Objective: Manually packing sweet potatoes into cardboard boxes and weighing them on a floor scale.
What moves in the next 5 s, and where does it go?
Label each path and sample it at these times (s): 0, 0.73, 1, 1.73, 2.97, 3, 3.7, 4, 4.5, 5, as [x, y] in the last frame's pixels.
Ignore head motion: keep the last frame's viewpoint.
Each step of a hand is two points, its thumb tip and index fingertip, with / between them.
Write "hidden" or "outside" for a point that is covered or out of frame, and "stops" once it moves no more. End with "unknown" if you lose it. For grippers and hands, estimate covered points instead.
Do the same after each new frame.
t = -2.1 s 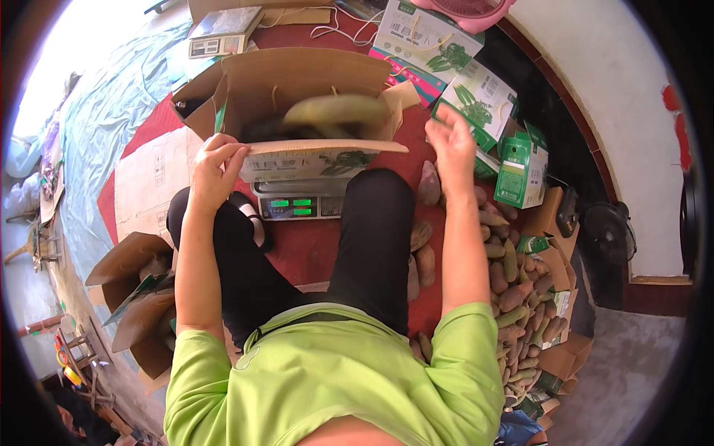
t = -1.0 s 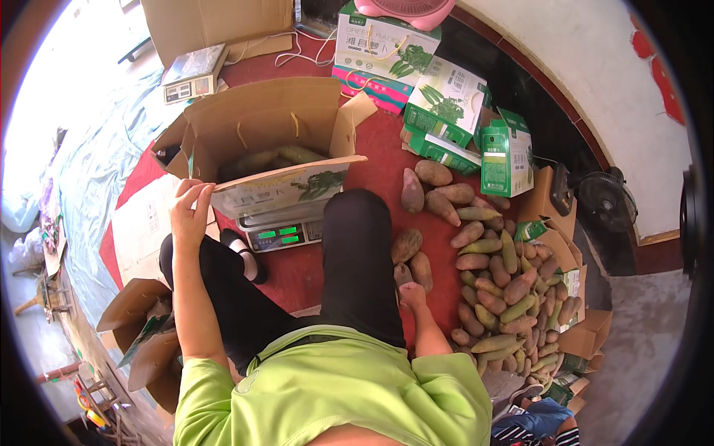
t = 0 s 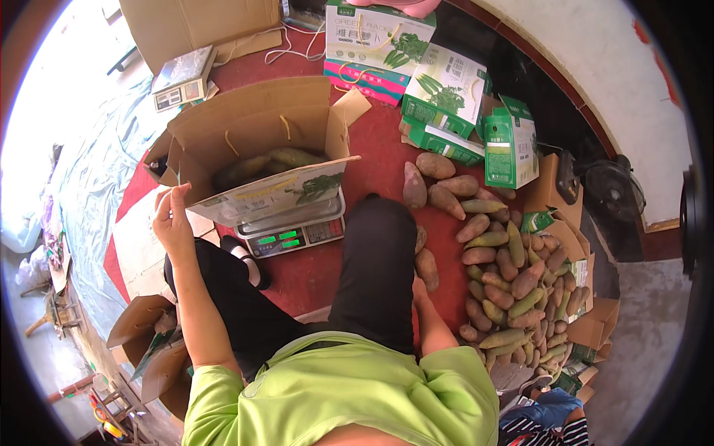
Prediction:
white and green cardboard box with brown flaps: [266, 154] [255, 157] [250, 174] [250, 215] [252, 205] [252, 205] [253, 186] [252, 164] [253, 149] [255, 154]
pink penguin fan: [393, 4] [393, 4] [393, 4] outside outside outside outside stops
left hand: [176, 188]/[185, 187] [141, 209]/[157, 205] [128, 214]/[144, 208] [119, 221]/[134, 217] [122, 204]/[138, 205] [121, 204]/[138, 205] [131, 207]/[149, 205] [139, 211]/[158, 208] [173, 206]/[183, 205] [179, 204]/[187, 203]
right hand: [403, 278]/[401, 276] [432, 118]/[431, 115] [430, 60]/[433, 56] [418, 15]/[428, 6] [416, 18]/[421, 7] [416, 18]/[422, 8] [420, 78]/[422, 71] [408, 169]/[407, 164] [408, 258]/[407, 256] [398, 281]/[399, 281]

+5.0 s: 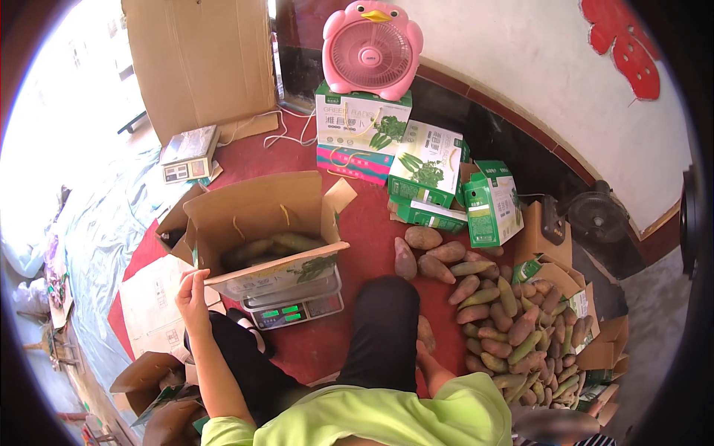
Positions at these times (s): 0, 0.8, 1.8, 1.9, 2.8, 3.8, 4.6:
white and green cardboard box with brown flaps: [266, 237] [262, 247] [258, 262] [261, 259] [256, 249] [259, 246] [253, 241]
reddish sweet potato: hidden hidden hidden hidden [416, 443] [413, 428] [422, 385]
left hand: [200, 275]/[207, 274] [193, 269]/[200, 266] [169, 269]/[175, 262] [167, 269]/[173, 262] [163, 265]/[166, 258] [170, 261]/[173, 257] [164, 262]/[167, 256]
right hand: [401, 347]/[402, 347] [398, 354]/[401, 354] [393, 364]/[393, 364] [399, 365]/[397, 363] [436, 421]/[435, 417] [402, 428]/[407, 422] [437, 382]/[442, 380]

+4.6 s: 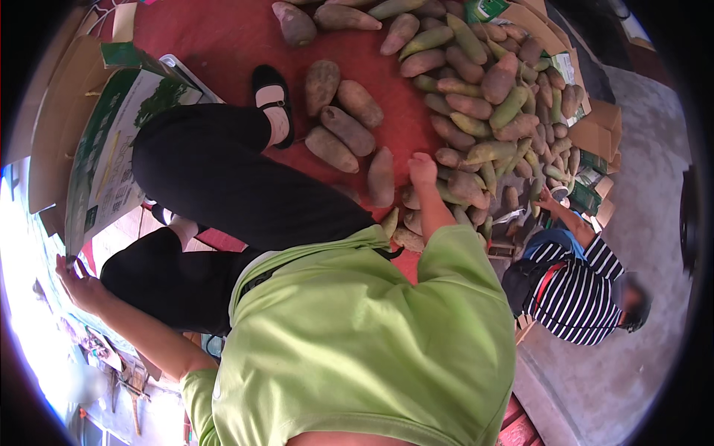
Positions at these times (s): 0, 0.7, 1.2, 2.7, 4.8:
white and green cardboard box with brown flaps: [100, 145] [121, 162] [113, 156] [85, 164] [123, 280]
green sweet potato: hidden hidden [470, 122] [346, 79] hidden
left hand: [58, 267]/[59, 256] [59, 262]/[60, 249] [59, 263]/[61, 249] [67, 263]/[67, 252] [130, 368]/[131, 353]
right hand: [408, 161]/[413, 156] [463, 149]/[462, 150] [471, 119]/[469, 123] [297, 66]/[299, 59] [115, 251]/[115, 247]

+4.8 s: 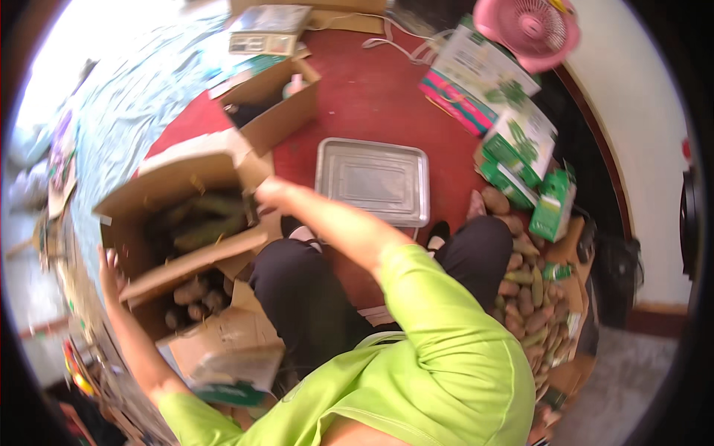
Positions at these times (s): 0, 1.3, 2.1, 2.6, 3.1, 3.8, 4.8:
white and green cardboard box with brown flaps: [184, 223] [159, 234] stops
white and green cardboard box with green flaps: [553, 205] [553, 205] [554, 186] [553, 190] [569, 217] [573, 170] [440, 176]
left hand: [87, 278]/[100, 268] [400, 240]/[405, 219] [364, 229]/[362, 212] [372, 228]/[370, 211] [376, 233]/[375, 215] [367, 185]/[367, 134] [374, 184]/[376, 175]
right hand: [229, 204]/[225, 199] [490, 193]/[492, 187] [529, 176]/[534, 183] [541, 188]/[539, 191] [596, 218]/[593, 218] [578, 162]/[570, 158] [450, 157]/[446, 164]

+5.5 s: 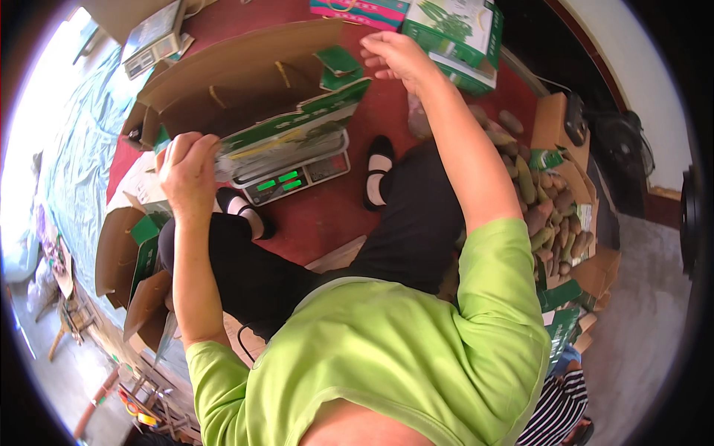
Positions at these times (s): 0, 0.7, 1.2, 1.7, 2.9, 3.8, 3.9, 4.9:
green sweet potato: hidden [464, 235] [464, 235] [464, 235] [464, 235] [464, 235] [464, 235] [460, 217]
left hand: [215, 146]/[214, 140] [149, 139]/[154, 132] [151, 138]/[158, 133] [164, 134]/[169, 129] [195, 147]/[189, 142] [186, 146]/[181, 139] [186, 147]/[180, 140] [198, 145]/[192, 139]
right hand: [365, 39]/[364, 44] [412, 206]/[413, 205] [424, 195]/[427, 187] [447, 182]/[446, 185] [283, 68]/[287, 69] [426, 240]/[425, 233] [426, 239]/[425, 233] [473, 199]/[470, 198]

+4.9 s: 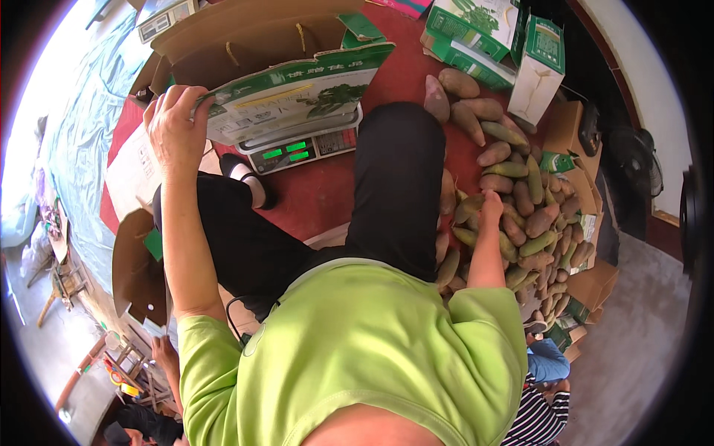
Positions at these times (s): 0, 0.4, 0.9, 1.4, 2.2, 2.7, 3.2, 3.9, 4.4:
white and green cardboard box with green flaps: [279, 72] [275, 71] [266, 78] [269, 67] [281, 63] [279, 57] [282, 63] [265, 65] [265, 85]
green sweet potato: [470, 207] [503, 100] [333, 9] hidden hidden hidden hidden hidden hidden
curved yellow-green sweet potato: [469, 207] [469, 207] [469, 207] [469, 207] [470, 212] [471, 213] [460, 227] [494, 86] [252, 21]
left hand: [208, 96]/[203, 89] [208, 97]/[204, 91] [208, 96]/[204, 91] [200, 100]/[197, 94] [195, 102]/[192, 96] [192, 104]/[192, 98] [203, 98]/[203, 93] [210, 101]/[209, 98] [207, 104]/[205, 98]
right hand: [483, 192]/[481, 190] [555, 111]/[539, 109] outside [349, 16]/[344, 10] [452, 197]/[453, 197] [442, 175]/[447, 172] [474, 198]/[479, 190] [554, 79]/[551, 72] outside

